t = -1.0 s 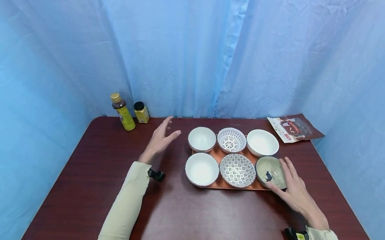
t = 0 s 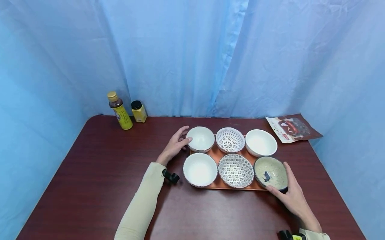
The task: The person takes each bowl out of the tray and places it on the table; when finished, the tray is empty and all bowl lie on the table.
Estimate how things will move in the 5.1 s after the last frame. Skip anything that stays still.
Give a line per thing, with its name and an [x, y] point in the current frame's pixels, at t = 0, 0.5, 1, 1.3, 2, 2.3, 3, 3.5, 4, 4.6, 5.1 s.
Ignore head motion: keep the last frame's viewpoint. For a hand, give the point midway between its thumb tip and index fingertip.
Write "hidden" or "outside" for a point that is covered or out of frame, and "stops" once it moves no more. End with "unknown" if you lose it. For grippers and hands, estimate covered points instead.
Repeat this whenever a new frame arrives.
small white ceramic bowl: [200, 139] [200, 139] [200, 140] [200, 139] [198, 137] [193, 135] [174, 136] [171, 138] stops
left hand: [194, 132] [196, 134] [196, 133] [195, 133] [192, 132] [186, 130] [168, 131] [165, 133] [165, 133] [155, 126] [166, 127]

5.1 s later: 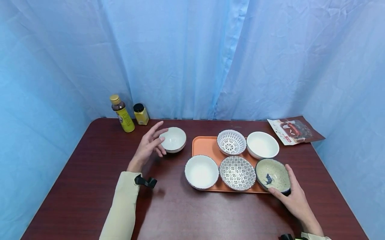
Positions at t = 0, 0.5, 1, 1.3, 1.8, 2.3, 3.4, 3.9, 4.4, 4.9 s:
white bowl with scalloped rim: [202, 173] [202, 173] [202, 173] [202, 173] [202, 172] [202, 172] [188, 155] [172, 145] [152, 137] [140, 137]
left hand: [167, 129] [184, 143] [193, 153] [196, 158] [198, 162] [198, 162] [183, 147] [166, 137] [146, 132] [134, 134]

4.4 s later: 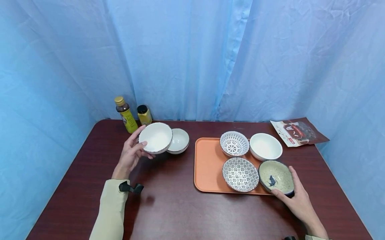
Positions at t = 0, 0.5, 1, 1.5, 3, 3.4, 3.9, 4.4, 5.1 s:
white bowl with scalloped rim: [156, 138] [144, 138] [143, 141] stops
left hand: [149, 133] [138, 135] [138, 137] [140, 140] [140, 139] [130, 137] [128, 131] [149, 129] [190, 132]

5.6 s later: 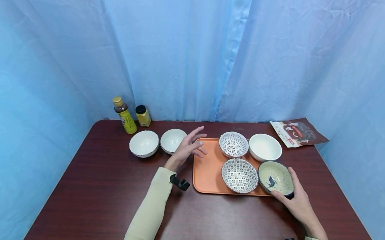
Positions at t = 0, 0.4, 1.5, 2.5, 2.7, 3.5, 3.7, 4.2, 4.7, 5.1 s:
white bowl with radial pattern: [233, 145] [233, 145] [233, 145] [232, 145] [231, 144] [218, 139] [213, 137] [198, 133] [182, 129] [170, 127]
left hand: [206, 134] [215, 136] [228, 139] [226, 139] [225, 138] [211, 132] [206, 131] [191, 128] [174, 124] [163, 123]

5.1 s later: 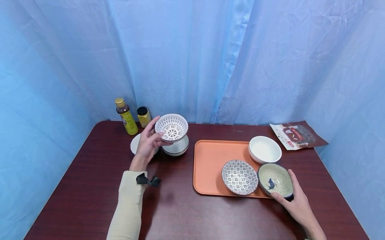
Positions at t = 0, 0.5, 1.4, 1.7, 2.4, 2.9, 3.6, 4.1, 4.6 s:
white bowl with radial pattern: [171, 128] [157, 129] [125, 134] [116, 136] [115, 143] stops
left hand: [164, 125] [150, 126] [119, 132] [110, 135] [109, 142] [110, 143] [97, 144] [92, 135] [128, 126]

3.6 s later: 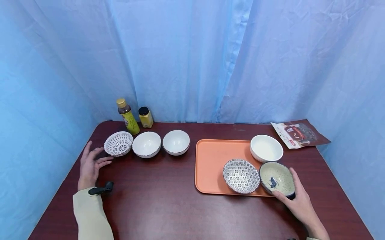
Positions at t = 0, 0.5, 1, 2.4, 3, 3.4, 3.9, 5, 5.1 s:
gray checker-patterned bowl: [241, 176] [241, 176] [241, 176] [241, 176] [241, 176] [242, 176] [242, 176] [219, 163] [217, 162]
left hand: [99, 144] [94, 135] [129, 126] [219, 157] [233, 166] [235, 168] [234, 168] [212, 157] [209, 157]

